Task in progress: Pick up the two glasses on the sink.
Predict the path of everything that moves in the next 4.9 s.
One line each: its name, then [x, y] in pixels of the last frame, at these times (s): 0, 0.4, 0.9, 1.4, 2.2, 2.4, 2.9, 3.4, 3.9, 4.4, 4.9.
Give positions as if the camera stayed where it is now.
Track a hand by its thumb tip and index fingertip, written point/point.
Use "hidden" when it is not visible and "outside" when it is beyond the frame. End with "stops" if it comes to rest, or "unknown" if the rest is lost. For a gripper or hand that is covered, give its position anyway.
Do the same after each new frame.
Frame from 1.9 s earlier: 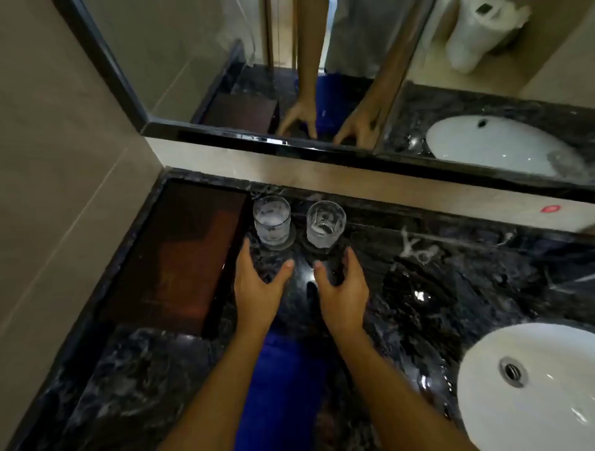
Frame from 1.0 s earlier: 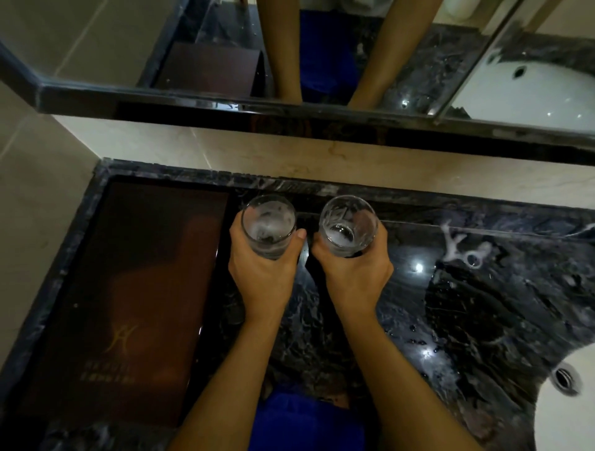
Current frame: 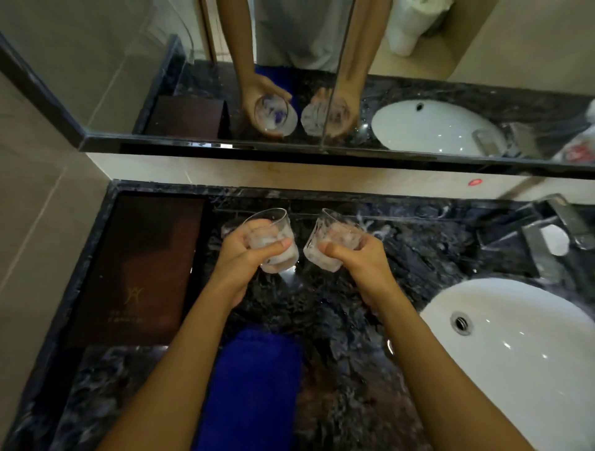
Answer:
clear drinking glass: [272, 241] [348, 290] [442, 402] outside outside outside outside outside outside outside outside
clear drinking glass: [332, 241] [406, 293] [504, 392] outside outside outside outside outside outside outside outside
left hand: [289, 245]/[276, 226] [368, 301]/[345, 269] [471, 415]/[425, 363] outside/[454, 441] outside outside outside outside outside outside outside/[589, 410]
right hand: [322, 248]/[323, 235] [396, 297]/[395, 281] [496, 407]/[497, 385] outside outside outside outside outside outside outside outside

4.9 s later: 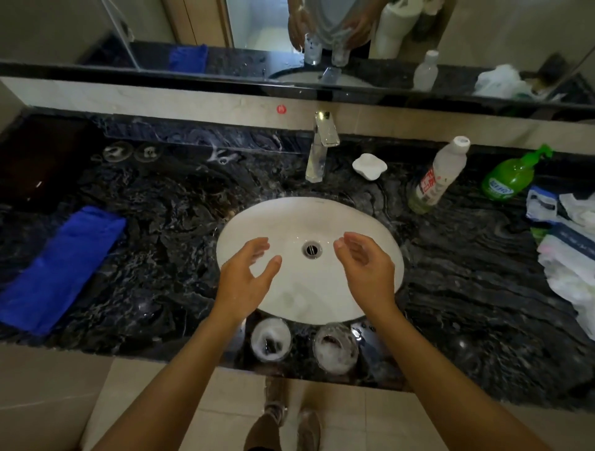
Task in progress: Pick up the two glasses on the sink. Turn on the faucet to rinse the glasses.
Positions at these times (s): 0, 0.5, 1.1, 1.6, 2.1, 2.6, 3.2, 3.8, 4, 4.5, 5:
clear drinking glass: [336, 349] [336, 349] [336, 349] [336, 349] [336, 349] [336, 349] [336, 349] [336, 349] [336, 349] [334, 344] [340, 332]
left hand: [278, 259]/[269, 243] [292, 189]/[292, 185] [280, 200]/[270, 183] [280, 197]/[270, 179] [279, 197]/[270, 178] [280, 193]/[270, 175] [293, 229]/[294, 217] [329, 348]/[312, 302] [337, 393]/[311, 335] [336, 397]/[309, 346] [340, 384]/[315, 336]
right hand: [337, 244]/[341, 236] [333, 162]/[325, 168] [339, 148]/[330, 148] [338, 149]/[328, 145] [336, 129]/[329, 134] [341, 169]/[333, 167] [347, 224]/[338, 223] [357, 313]/[359, 293] [348, 357]/[358, 314] [318, 373]/[342, 320] [325, 356]/[345, 310]

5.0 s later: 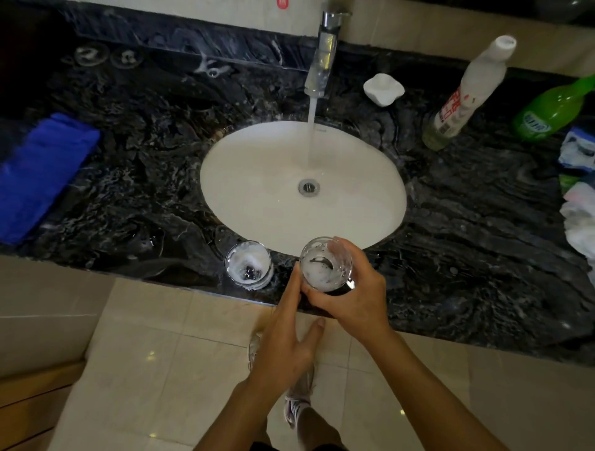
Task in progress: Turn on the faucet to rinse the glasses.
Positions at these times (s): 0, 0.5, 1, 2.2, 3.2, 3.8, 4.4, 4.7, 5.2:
clear drinking glass: [326, 265] [345, 167] [312, 144] [310, 142] [309, 159] [300, 153] [309, 154] stops
left hand: [319, 315]/[296, 264] [330, 224]/[312, 160] [284, 150]/[292, 131] [304, 132]/[306, 125] [309, 123]/[310, 136] [298, 121]/[314, 134] [305, 123]/[314, 136] [305, 126]/[309, 126] [304, 123]/[308, 124]
right hand: [305, 285]/[333, 240] [320, 188]/[358, 134] [283, 146]/[318, 117] [293, 144]/[315, 119] [297, 165]/[309, 137] [303, 150]/[300, 142] [300, 141]/[305, 127] [309, 127]/[312, 124] [309, 126]/[310, 123]

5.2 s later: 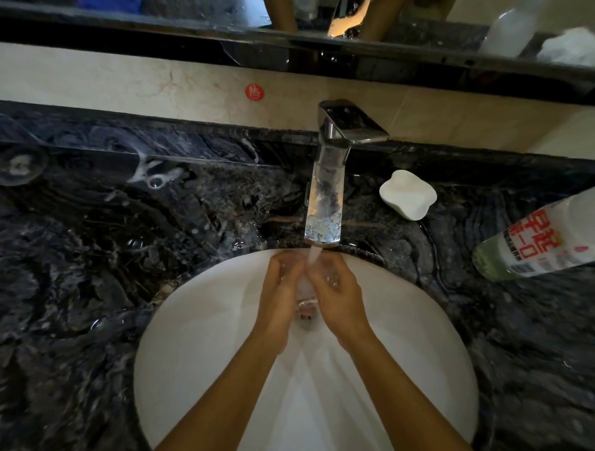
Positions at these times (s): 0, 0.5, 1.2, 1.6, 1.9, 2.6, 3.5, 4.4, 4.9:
clear drinking glass: [308, 290] [309, 285] [308, 289] [308, 279] [319, 279] [310, 275] [309, 283] [310, 277] [314, 284]
left hand: [300, 255]/[305, 254] [288, 257]/[303, 260] [298, 253]/[317, 261] [316, 263]/[308, 250] [337, 292]/[327, 284] [327, 296]/[329, 289] [321, 296]/[325, 303] [287, 257]/[307, 274] [299, 264]/[310, 288]
right hand: [308, 263]/[309, 255] [295, 273]/[300, 259] [313, 267]/[311, 254] [321, 260]/[312, 254] [322, 263]/[304, 262] [319, 262]/[303, 271] [322, 273]/[306, 281] [298, 267]/[312, 257] [308, 276]/[318, 265]

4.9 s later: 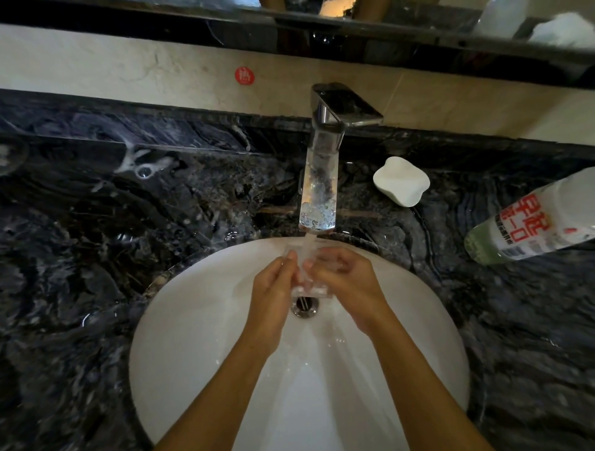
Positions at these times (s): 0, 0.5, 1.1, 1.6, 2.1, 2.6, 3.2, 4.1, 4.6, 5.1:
clear drinking glass: [310, 272] [312, 263] [303, 262] [314, 266] [311, 263] [306, 264] [314, 278] [346, 270] [422, 324] [375, 365]
left hand: [294, 252]/[306, 276] [294, 249]/[308, 264] [285, 256]/[310, 258] [298, 242]/[309, 247] [340, 283]/[305, 234] [331, 291]/[300, 233] [324, 293]/[307, 263] [317, 258]/[333, 272] [388, 329]/[401, 314] [335, 379]/[424, 379]
right hand: [304, 265]/[313, 253] [301, 263]/[311, 252] [279, 280]/[301, 250] [306, 292]/[320, 244] [293, 290]/[311, 248] [280, 284]/[309, 245] [320, 305]/[324, 257] [333, 306]/[358, 247] [393, 369]/[425, 293] [407, 381]/[402, 349]

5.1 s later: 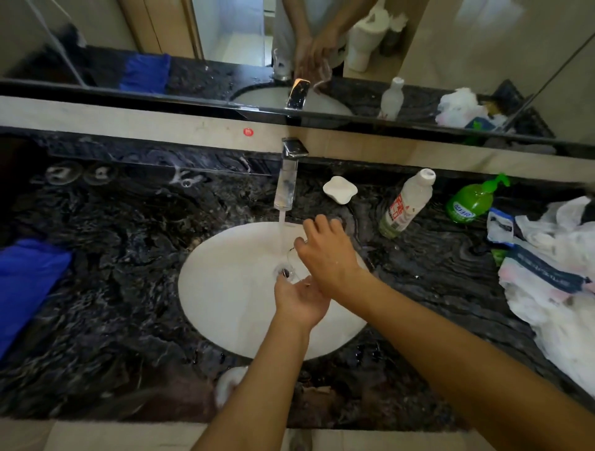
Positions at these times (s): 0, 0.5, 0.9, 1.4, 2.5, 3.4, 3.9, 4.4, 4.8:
clear drinking glass: [233, 389] [233, 389] [233, 389] [233, 389] [241, 389] [262, 303] [283, 244] [279, 234] [278, 234]
clear drinking glass: [305, 262] [333, 284] [343, 354] [336, 379] [335, 381] [335, 381] [335, 381] hidden hidden
left hand: [286, 268]/[324, 262] [307, 289]/[314, 279] [328, 403]/[329, 349] [323, 436]/[327, 376] [226, 430]/[217, 373] [225, 334]/[245, 284] [268, 241]/[271, 231] [263, 229]/[267, 224] [264, 230]/[269, 222]
right hand: [318, 267]/[316, 252] [330, 310]/[341, 269] [328, 380]/[346, 338] [321, 409]/[340, 364] [224, 420]/[262, 358] [240, 328]/[268, 284] [269, 259]/[287, 229] [267, 249]/[280, 223] [268, 246]/[282, 222]

